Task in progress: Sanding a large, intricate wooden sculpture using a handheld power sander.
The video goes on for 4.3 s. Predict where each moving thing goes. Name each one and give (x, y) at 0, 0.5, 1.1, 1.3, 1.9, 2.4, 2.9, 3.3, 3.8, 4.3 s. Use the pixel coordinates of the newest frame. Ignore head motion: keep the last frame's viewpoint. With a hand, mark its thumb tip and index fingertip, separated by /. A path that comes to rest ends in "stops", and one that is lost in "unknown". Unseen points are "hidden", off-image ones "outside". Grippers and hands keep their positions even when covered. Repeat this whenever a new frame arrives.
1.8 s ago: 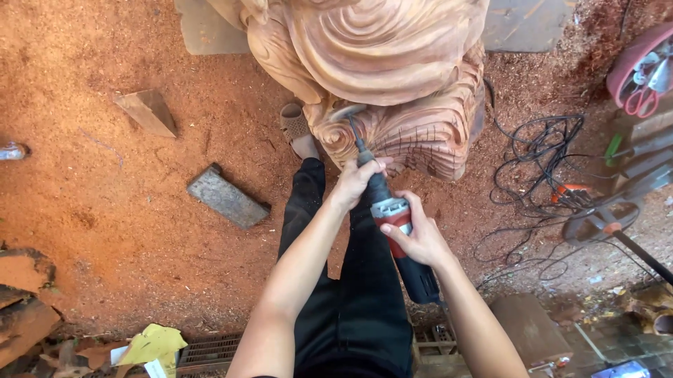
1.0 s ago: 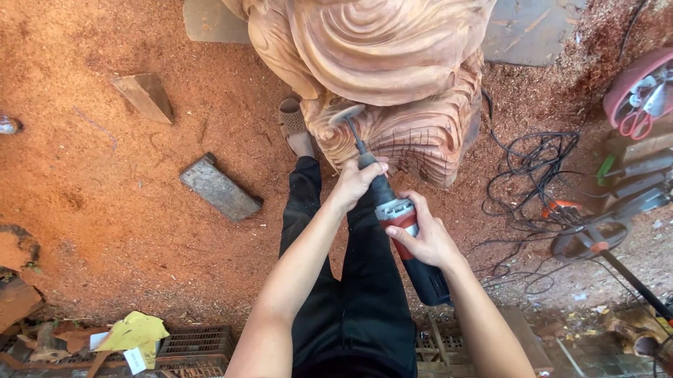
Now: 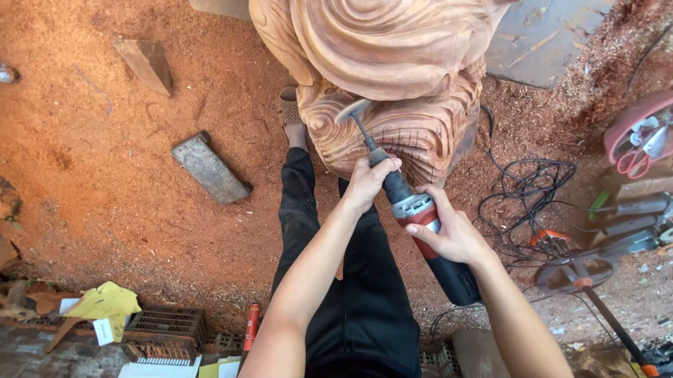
red and black power sander: (413, 207) (421, 207) (397, 228) (411, 213) (385, 208) (370, 213) (365, 224) (412, 199) (424, 203) (414, 216)
left hand: (402, 161)/(400, 161) (404, 165)/(403, 167) (370, 183)/(373, 182) (399, 162)/(398, 166) (387, 162)/(382, 169) (377, 169)/(374, 174) (368, 179)/(374, 171) (390, 153)/(399, 161) (393, 167)/(396, 163) (386, 175)/(386, 161)
right hand: (406, 228)/(417, 189) (419, 230)/(424, 191) (434, 298)/(425, 216) (428, 285)/(441, 215) (385, 270)/(409, 215) (360, 275)/(389, 223) (356, 291)/(387, 235) (443, 277)/(439, 204) (468, 269)/(449, 199) (444, 283)/(439, 214)

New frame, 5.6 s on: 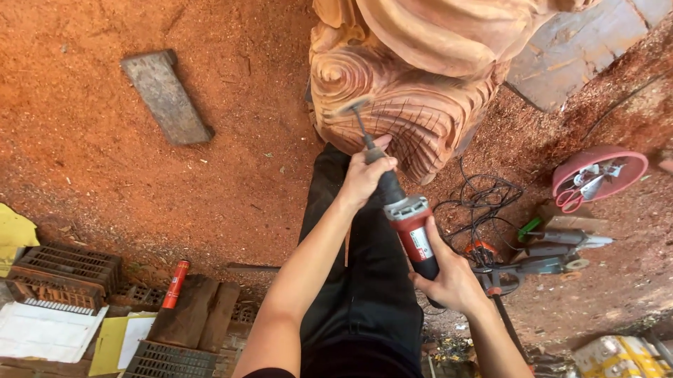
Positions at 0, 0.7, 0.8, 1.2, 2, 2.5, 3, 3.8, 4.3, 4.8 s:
red and black power sander: (406, 209) (400, 211) (404, 212) (406, 212) (401, 214) (403, 211) (413, 199) (402, 210) (401, 222) (436, 210)
left hand: (395, 161)/(392, 141) (394, 168)/(395, 171) (397, 163)/(397, 168) (399, 161)/(397, 150) (392, 164)/(391, 142) (399, 159)/(395, 137) (415, 145)/(412, 152) (417, 161)/(413, 163) (409, 172)/(410, 179) (459, 163)/(459, 172)
right hand: (413, 277)/(431, 213) (403, 278)/(424, 220) (405, 282)/(429, 222) (405, 281)/(432, 220) (408, 285)/(429, 223) (400, 278)/(426, 221) (408, 269)/(438, 213) (386, 279)/(420, 226) (384, 290)/(420, 237) (403, 275)/(446, 227)

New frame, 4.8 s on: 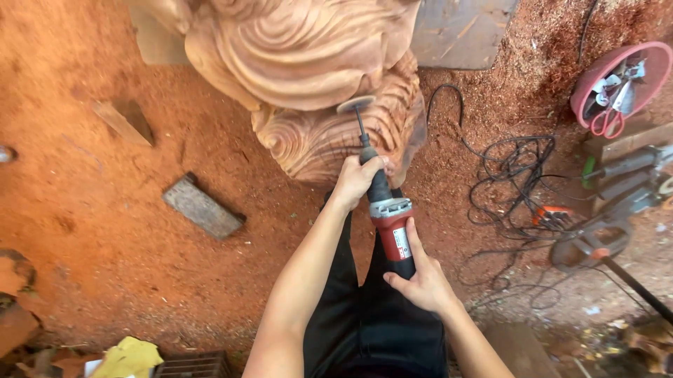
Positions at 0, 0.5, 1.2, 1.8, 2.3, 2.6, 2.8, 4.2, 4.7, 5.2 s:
red and black power sander: (390, 208) (407, 207) (407, 212) (408, 219) (440, 200) (449, 167) (457, 168) (456, 152) (429, 160) (405, 172)
left hand: (387, 161)/(391, 168) (401, 160)/(405, 161) (409, 165)/(400, 171) (412, 171)/(401, 177) (429, 148)/(416, 146) (444, 107)/(421, 111) (452, 110)/(431, 116) (429, 100)/(417, 107) (408, 105)/(401, 111) (389, 115)/(387, 122)
right hand: (388, 276)/(413, 218) (411, 277)/(426, 217) (404, 283)/(422, 226) (403, 284)/(425, 232) (448, 268)/(457, 201) (462, 242)/(469, 168) (478, 240)/(476, 166) (498, 230)/(475, 163) (461, 242)/(451, 169) (422, 256)/(431, 185)

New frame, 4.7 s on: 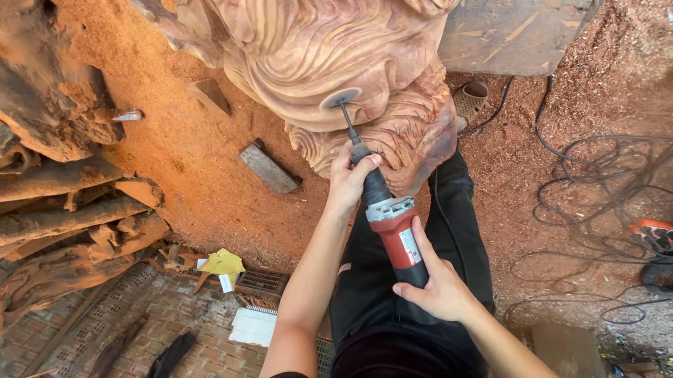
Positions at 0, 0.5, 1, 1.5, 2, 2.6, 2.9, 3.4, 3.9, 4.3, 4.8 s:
red and black power sander: (390, 210) (369, 215) (338, 211) (375, 216) (408, 215) (419, 205) (422, 201) (435, 198) (448, 195) (462, 184) (479, 159)
left hand: (376, 157)/(375, 158) (359, 164)/(359, 168) (330, 165)/(334, 143) (371, 166)/(366, 151) (396, 168)/(386, 135) (389, 166)/(394, 167) (392, 163)/(397, 165) (419, 147)/(407, 130) (423, 145)/(422, 150) (440, 136)/(431, 146) (438, 124)/(419, 116)
right hand: (398, 289)/(418, 217) (369, 289)/(400, 225) (335, 277)/(362, 221) (367, 284)/(403, 226) (414, 288)/(434, 224) (449, 272)/(442, 212) (453, 271)/(444, 208) (455, 277)/(463, 203) (474, 275)/(476, 198) (495, 268)/(487, 192) (535, 224)/(507, 154)

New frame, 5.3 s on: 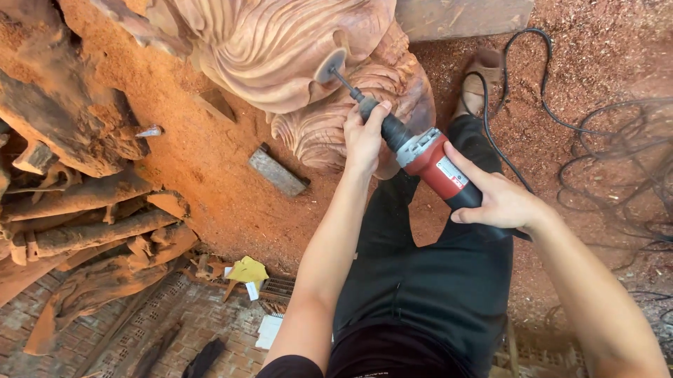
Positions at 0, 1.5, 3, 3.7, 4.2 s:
red and black power sander: (419, 148) (454, 99) (455, 77) (424, 139) (384, 165)
left hand: (390, 101)/(382, 106) (401, 77)/(385, 86) (397, 67)/(389, 71) (385, 99)/(376, 107) (364, 116)/(357, 126)
right hand: (456, 218)/(444, 146) (535, 150)/(481, 85) (546, 121)/(480, 64) (470, 207)/(449, 136) (402, 242)/(407, 162)

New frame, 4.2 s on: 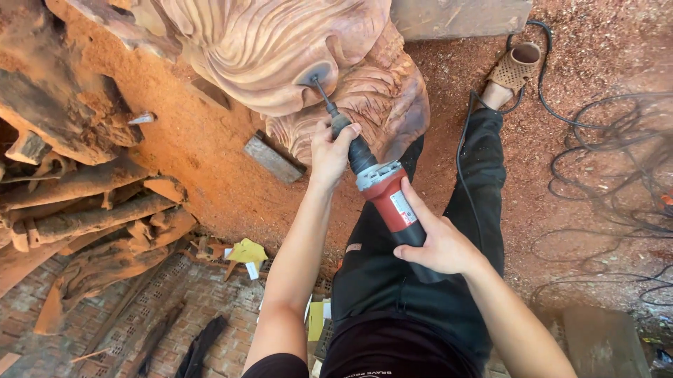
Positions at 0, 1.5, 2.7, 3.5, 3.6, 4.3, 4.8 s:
red and black power sander: (379, 176) (329, 195) (382, 138) (404, 127) (419, 124) (394, 115) (434, 137)
left hand: (359, 127)/(353, 135) (308, 153)/(311, 146) (387, 84)/(382, 95) (391, 75)/(385, 79) (407, 68)/(402, 74) (360, 89)/(358, 84) (387, 99)/(384, 98)
right hand: (394, 251)/(400, 174) (341, 260)/(359, 202) (369, 207)/(407, 142) (413, 205)/(433, 134) (435, 202)/(449, 127) (367, 317)/(351, 269) (494, 200)/(491, 100)

